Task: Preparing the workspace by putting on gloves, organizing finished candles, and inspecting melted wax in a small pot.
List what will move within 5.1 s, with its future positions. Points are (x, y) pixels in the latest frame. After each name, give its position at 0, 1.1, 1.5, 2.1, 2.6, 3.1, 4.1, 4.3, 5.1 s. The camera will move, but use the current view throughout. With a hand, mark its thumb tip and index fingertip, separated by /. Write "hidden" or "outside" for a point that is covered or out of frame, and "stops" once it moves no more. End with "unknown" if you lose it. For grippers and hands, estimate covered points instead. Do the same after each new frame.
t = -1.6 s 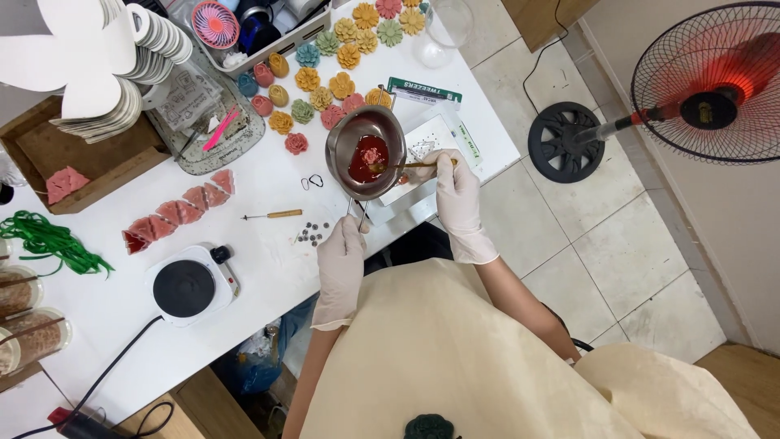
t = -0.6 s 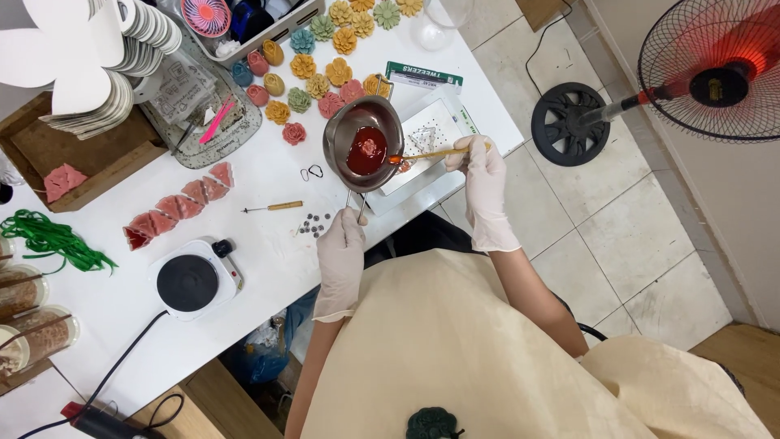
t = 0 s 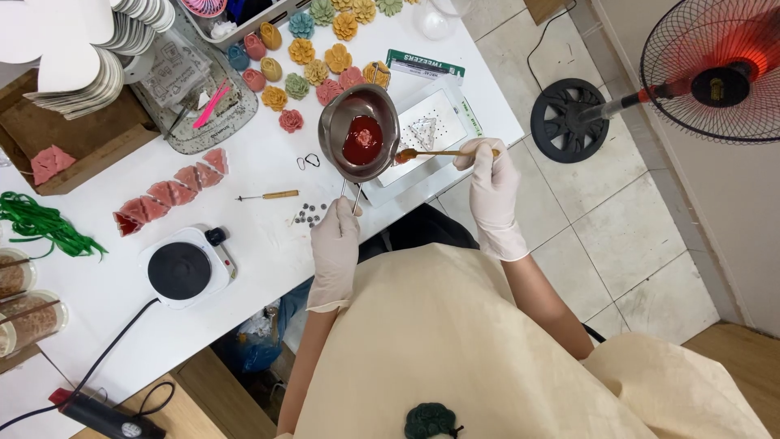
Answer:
long gold spoon: (445, 152) (417, 150) (420, 149) (442, 153) (431, 171) (417, 149) (433, 147) (441, 150) (442, 159)
right hand: (484, 145)/(468, 152) (444, 140)/(429, 146) (458, 136)/(439, 143) (484, 142)/(465, 150) (448, 173)/(447, 178) (453, 142)/(437, 146) (475, 134)/(454, 142) (481, 139)/(461, 146) (466, 158)/(454, 163)

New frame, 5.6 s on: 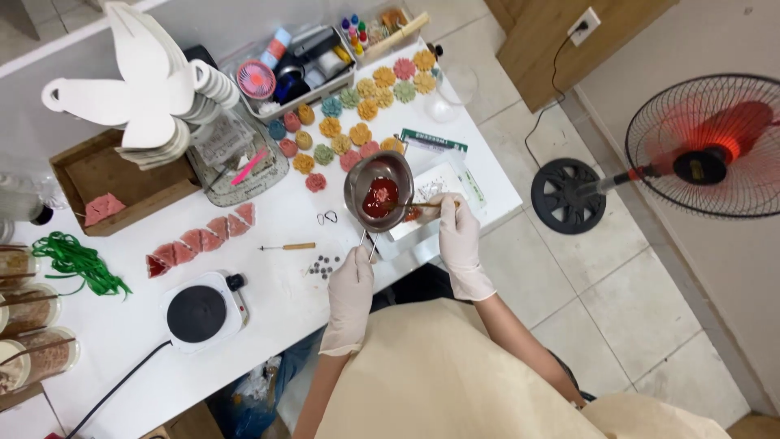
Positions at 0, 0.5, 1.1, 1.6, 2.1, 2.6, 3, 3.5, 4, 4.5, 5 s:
long gold spoon: (420, 205) (429, 206) (427, 204) (434, 206) (449, 210) (448, 215) (447, 215) (422, 202) (426, 204) (444, 205) (443, 212)
right hand: (446, 200)/(433, 203) (453, 204)/(441, 204) (456, 198)/(441, 203) (467, 197)/(450, 203) (485, 201)/(468, 207) (479, 213)/(466, 218) (463, 219)/(458, 223) (443, 199)/(430, 203) (461, 194)/(442, 201) (481, 195)/(462, 201) (474, 207)/(461, 214)

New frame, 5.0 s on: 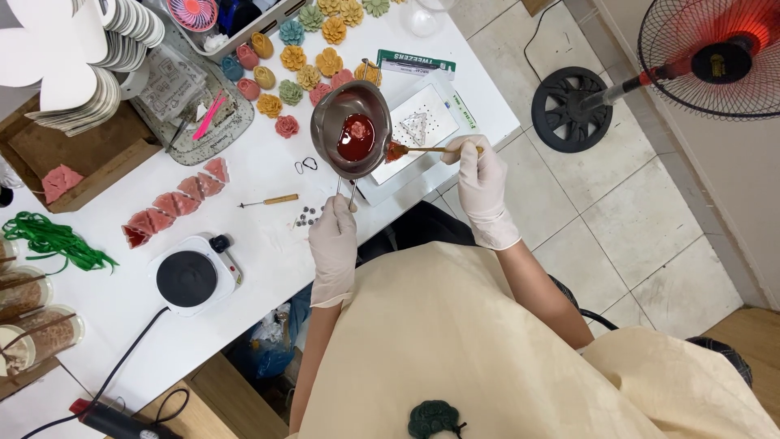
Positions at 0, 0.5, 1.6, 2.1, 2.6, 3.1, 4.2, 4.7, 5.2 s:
small steel melting pot: (351, 129) (351, 130) (365, 130) (353, 130) (354, 133) (368, 129) (358, 130) stops
long gold spoon: (434, 149) (435, 146) (429, 140) (441, 148) (425, 161) (418, 141) (441, 141) (437, 149) (421, 142)
right hand: (468, 141)/(454, 150) (466, 143)/(453, 149) (471, 126)/(450, 135) (481, 137)/(463, 144) (434, 172)/(435, 172) (444, 138)/(429, 142) (483, 128)/(463, 136) (469, 142)/(456, 150) (458, 135)/(441, 141)

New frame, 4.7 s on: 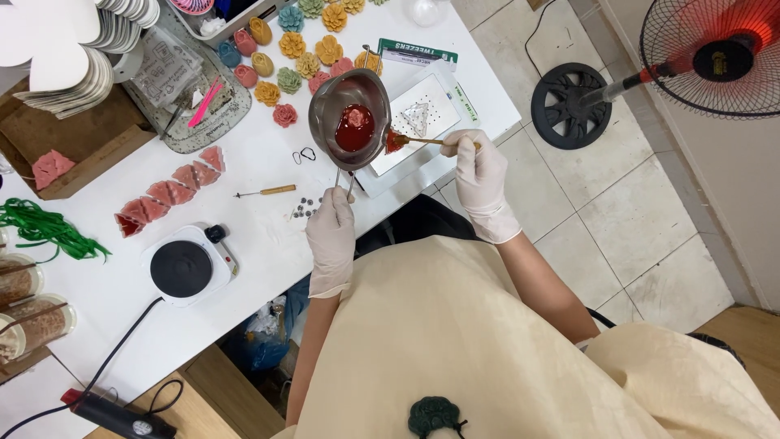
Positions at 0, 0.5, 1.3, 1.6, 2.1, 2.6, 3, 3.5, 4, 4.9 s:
long gold spoon: (435, 141) (419, 134) (419, 129) (432, 131) (438, 137) (433, 137) (413, 128) (424, 130) (439, 135) (410, 129)
right hand: (467, 135)/(454, 142) (456, 127)/(439, 133) (460, 116)/(440, 123) (472, 118)/(452, 125) (477, 130)/(459, 137) (467, 134)/(452, 139) (444, 116)/(425, 125) (466, 113)/(446, 122) (481, 124)/(461, 132) (438, 122)/(424, 128)

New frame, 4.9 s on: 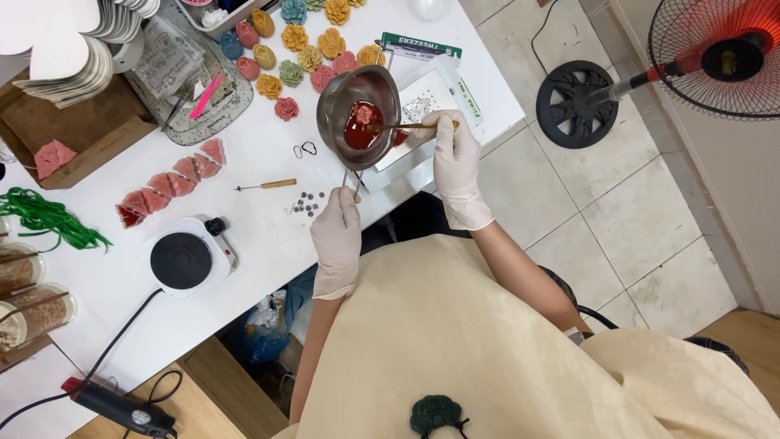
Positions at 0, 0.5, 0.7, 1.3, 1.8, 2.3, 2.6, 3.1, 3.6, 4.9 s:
long gold spoon: (413, 126) (413, 126) (422, 126) (446, 133) (443, 138) (414, 126) (410, 130) (442, 132) (443, 140) (426, 124)
right hand: (442, 119)/(427, 125) (453, 111)/(432, 120) (464, 109)/(442, 119) (487, 124)/(468, 132) (462, 139)/(455, 143) (440, 119)/(425, 125) (449, 114)/(428, 123) (483, 118)/(462, 127) (478, 133)/(464, 141) (466, 109)/(445, 119)

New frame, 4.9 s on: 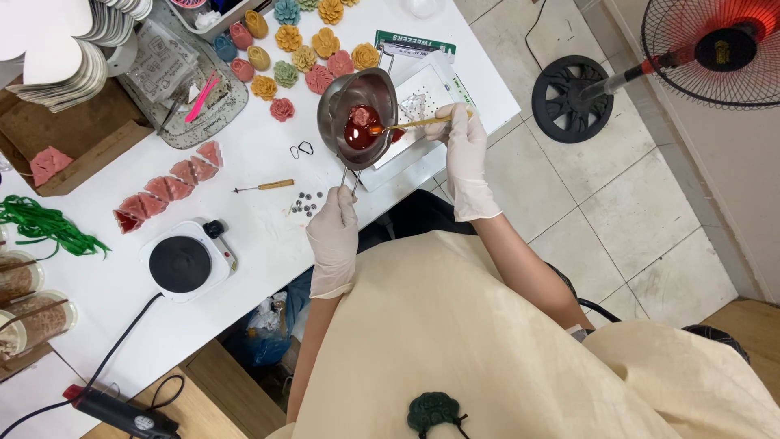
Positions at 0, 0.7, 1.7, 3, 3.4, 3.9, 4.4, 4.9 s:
long gold spoon: (420, 122) (434, 136) (414, 123) (426, 143) (423, 124) (413, 123) (416, 124) (441, 129)
right hand: (461, 107)/(440, 117) (466, 129)/(453, 136) (445, 108)/(427, 119) (446, 145)/(445, 149) (460, 114)/(444, 121) (446, 108)/(428, 119) (457, 107)/(436, 118) (483, 114)/(461, 123)

